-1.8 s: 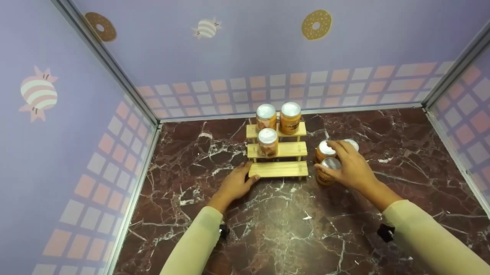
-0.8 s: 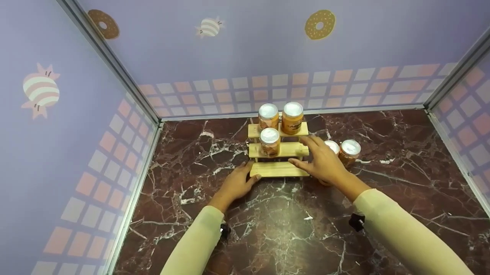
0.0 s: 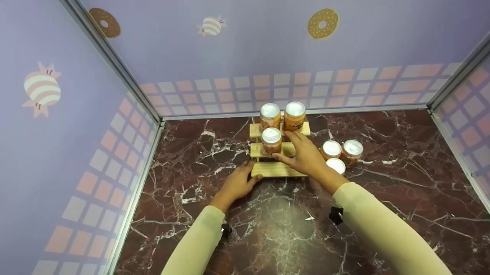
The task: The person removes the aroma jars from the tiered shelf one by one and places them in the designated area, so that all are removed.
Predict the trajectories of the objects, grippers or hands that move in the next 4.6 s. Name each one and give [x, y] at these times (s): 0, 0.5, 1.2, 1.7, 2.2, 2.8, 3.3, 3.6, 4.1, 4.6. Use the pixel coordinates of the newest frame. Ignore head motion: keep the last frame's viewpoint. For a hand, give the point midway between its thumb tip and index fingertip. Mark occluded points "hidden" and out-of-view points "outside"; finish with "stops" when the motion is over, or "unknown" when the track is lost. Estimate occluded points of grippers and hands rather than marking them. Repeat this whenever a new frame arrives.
orange aroma jar with white lid: [272, 141] [272, 141] [272, 141] [272, 140] [273, 143] [283, 149] [301, 147] [311, 146] [330, 144] [351, 144]
right hand: [277, 141] [273, 139] [269, 137] [268, 138] [269, 140] [279, 146] [298, 144] [309, 143] [328, 141] [347, 142]

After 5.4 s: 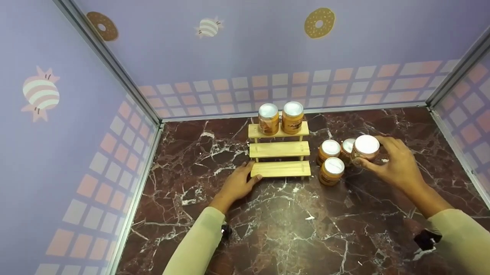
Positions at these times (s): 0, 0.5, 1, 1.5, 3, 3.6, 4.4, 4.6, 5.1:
orange aroma jar with white lid: [365, 150] [366, 156] [358, 167] stops
right hand: [363, 148] [364, 155] [356, 163] stops

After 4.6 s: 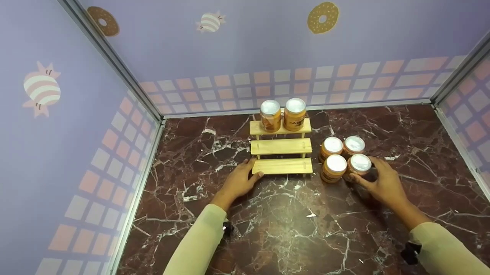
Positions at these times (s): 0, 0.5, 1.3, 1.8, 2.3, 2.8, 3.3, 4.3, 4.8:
right hand: [356, 164] [356, 164] [356, 164] [356, 163] [362, 158] [363, 149] [353, 141] [324, 129] [314, 124]

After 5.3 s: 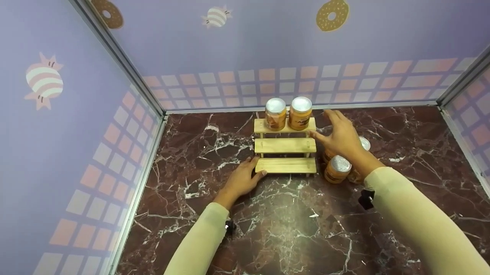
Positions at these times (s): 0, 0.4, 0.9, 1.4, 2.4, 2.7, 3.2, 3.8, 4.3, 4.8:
orange aroma jar with white lid: [300, 113] [300, 113] [300, 113] [300, 112] [301, 113] [306, 115] [318, 122] [328, 133] [333, 142] [339, 150]
right hand: [313, 118] [308, 114] [302, 108] [299, 107] [298, 108] [303, 111] [315, 118] [326, 128] [331, 137] [337, 146]

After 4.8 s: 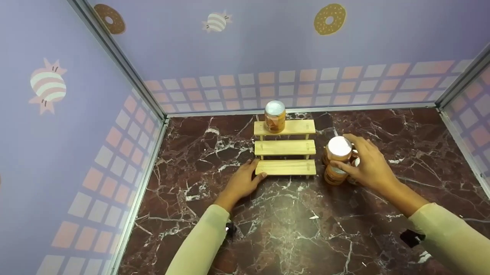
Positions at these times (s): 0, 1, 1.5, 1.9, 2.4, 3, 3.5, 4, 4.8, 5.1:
orange aroma jar with white lid: [338, 152] [343, 169] [347, 173] [347, 178] [347, 183] [345, 190] stops
right hand: [336, 148] [341, 164] [345, 169] [345, 173] [345, 178] [343, 186] [340, 187] stops

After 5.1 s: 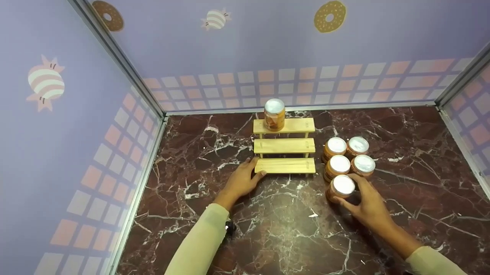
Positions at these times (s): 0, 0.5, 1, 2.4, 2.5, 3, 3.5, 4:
right hand: [338, 184] [338, 184] [338, 184] [342, 170] [340, 168] [326, 157] [314, 145] [300, 137]

